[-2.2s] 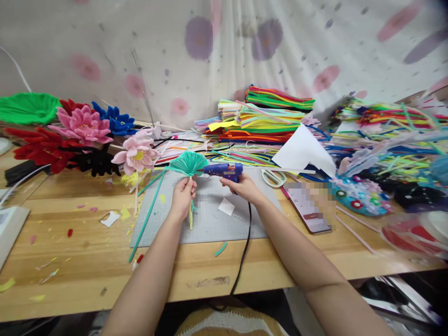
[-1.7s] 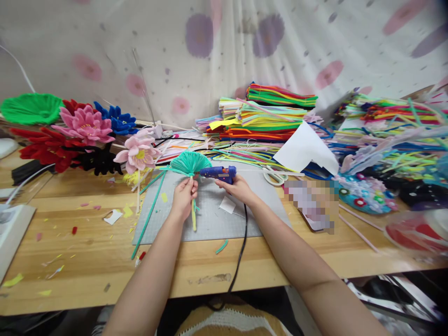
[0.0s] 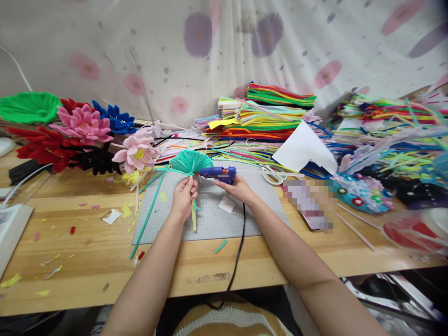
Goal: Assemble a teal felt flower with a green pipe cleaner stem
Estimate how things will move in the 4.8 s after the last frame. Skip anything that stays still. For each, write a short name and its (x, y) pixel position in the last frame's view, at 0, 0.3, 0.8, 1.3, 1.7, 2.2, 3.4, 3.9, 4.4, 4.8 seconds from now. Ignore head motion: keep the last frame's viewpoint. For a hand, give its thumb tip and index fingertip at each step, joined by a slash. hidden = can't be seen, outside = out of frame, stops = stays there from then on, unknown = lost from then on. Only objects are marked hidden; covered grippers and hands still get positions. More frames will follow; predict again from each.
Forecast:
teal flower with stem: (190, 163) (191, 163) (191, 164) (189, 164) (187, 164) (200, 169) (201, 167) (200, 170) (198, 174) (202, 183)
blue hot glue gun: (221, 175) (222, 174) (220, 173) (240, 167) (246, 167) (254, 173) stops
left hand: (197, 177)/(196, 182) (196, 177)/(196, 178) (196, 177)/(195, 183) (191, 177)/(195, 175) (187, 174)/(193, 175) (197, 180)/(201, 184) (198, 181)/(201, 186) (199, 183)/(202, 188) (192, 182)/(193, 185) (192, 189)/(196, 190)
right hand: (215, 183)/(217, 183) (216, 182)/(218, 182) (214, 182)/(215, 182) (233, 174)/(231, 178) (240, 172)/(245, 172) (231, 186)/(230, 174) (206, 177)/(205, 180) (206, 179)/(205, 181) (220, 184)/(211, 172) (203, 189)/(203, 182)

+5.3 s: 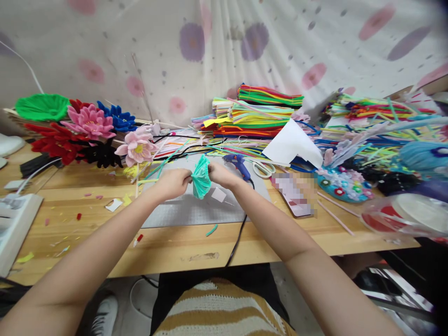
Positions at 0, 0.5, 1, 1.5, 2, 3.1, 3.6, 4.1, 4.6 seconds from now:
teal flower with stem: (201, 177) (204, 177) (208, 172) (207, 172) (202, 170) (185, 170) (199, 161) (199, 165) (201, 169)
left hand: (189, 179)/(190, 183) (193, 176)/(190, 181) (196, 176)/(195, 178) (194, 174)/(194, 177) (193, 172)/(193, 176) (188, 178)/(190, 177) (193, 170)/(193, 172) (198, 172)/(198, 171) (196, 176)/(198, 177)
right hand: (198, 180)/(193, 178) (198, 174)/(195, 173) (205, 174)/(201, 169) (203, 172)/(199, 168) (202, 173)/(204, 169) (191, 174)/(193, 174) (199, 169)/(197, 167) (199, 169)/(201, 167) (201, 173)/(203, 171)

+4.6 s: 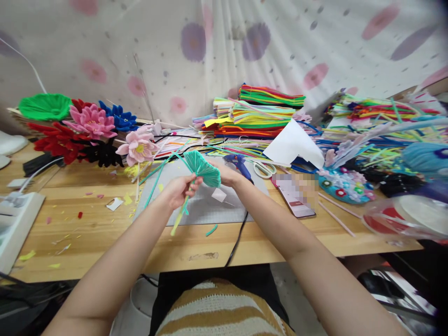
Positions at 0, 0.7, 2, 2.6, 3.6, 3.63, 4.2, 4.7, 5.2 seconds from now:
teal flower with stem: (202, 169) (198, 169) (198, 174) (201, 174) (195, 169) (195, 168) (189, 172) (188, 166) (186, 160)
left hand: (196, 176)/(199, 177) (190, 176)/(190, 181) (190, 180)/(191, 187) (193, 179)/(193, 185) (189, 175)/(190, 178) (189, 175)/(191, 178) (186, 178)/(179, 183) (185, 170)/(181, 172) (189, 168)/(191, 169)
right hand: (201, 173)/(203, 171) (194, 170)/(192, 170) (191, 175)/(190, 177) (192, 175)/(192, 177) (195, 171)/(197, 177) (194, 171)/(197, 176) (207, 160)/(206, 171) (217, 158)/(209, 167) (212, 163)/(212, 166)

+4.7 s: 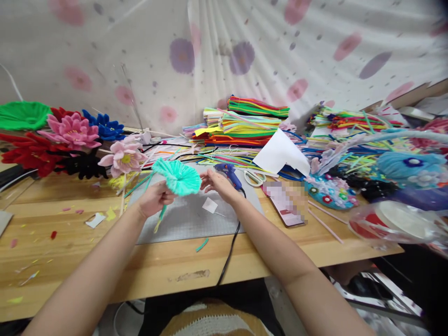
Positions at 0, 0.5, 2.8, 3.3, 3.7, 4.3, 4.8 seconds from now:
teal flower with stem: (177, 177) (176, 171) (177, 169) (170, 172) (165, 171) (172, 167) (173, 169)
left hand: (174, 182)/(170, 183) (178, 180)/(181, 181) (179, 180)/(183, 181) (179, 184)/(177, 188) (179, 183)/(179, 187) (174, 182)/(174, 183) (177, 179)/(179, 184)
right hand: (207, 169)/(200, 178) (202, 174)/(202, 176) (181, 184)/(182, 190) (169, 188)/(164, 181) (164, 176)/(166, 180) (187, 181)/(190, 185) (182, 189)/(184, 193)

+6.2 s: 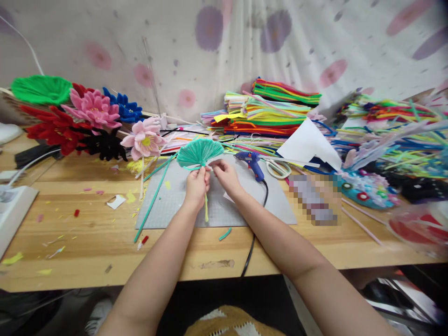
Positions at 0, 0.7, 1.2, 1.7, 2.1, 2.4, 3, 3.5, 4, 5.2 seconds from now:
teal flower with stem: (200, 155) (196, 155) (212, 151) (211, 156) (211, 156) (206, 157) (207, 155) (210, 154) (207, 156) (215, 157)
left hand: (207, 165)/(210, 171) (202, 168)/(205, 171) (208, 170)/(210, 166) (216, 170)/(215, 176) (214, 171)/(214, 176) (210, 171)/(211, 175) (210, 170)/(211, 174) (217, 171)/(215, 173) (211, 173)/(212, 178) (215, 175)/(219, 171)
right hand: (209, 169)/(207, 169) (211, 162)/(217, 168) (203, 170)/(210, 175) (213, 165)/(215, 173) (212, 165)/(216, 171) (211, 163)/(213, 171) (211, 168)/(211, 172) (213, 168)/(213, 169) (204, 171)/(201, 169) (211, 176)/(214, 177)

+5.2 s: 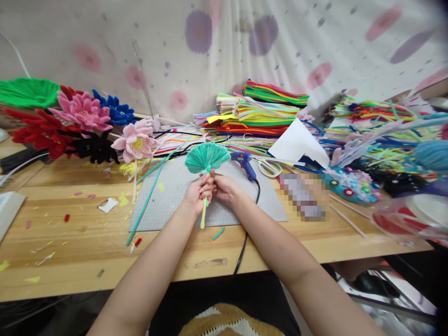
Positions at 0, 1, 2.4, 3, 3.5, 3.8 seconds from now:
teal flower with stem: (207, 159) (206, 161) (201, 157) (198, 157) stops
left hand: (208, 176)/(211, 172) (205, 176)/(210, 184) (201, 173)/(202, 173) stops

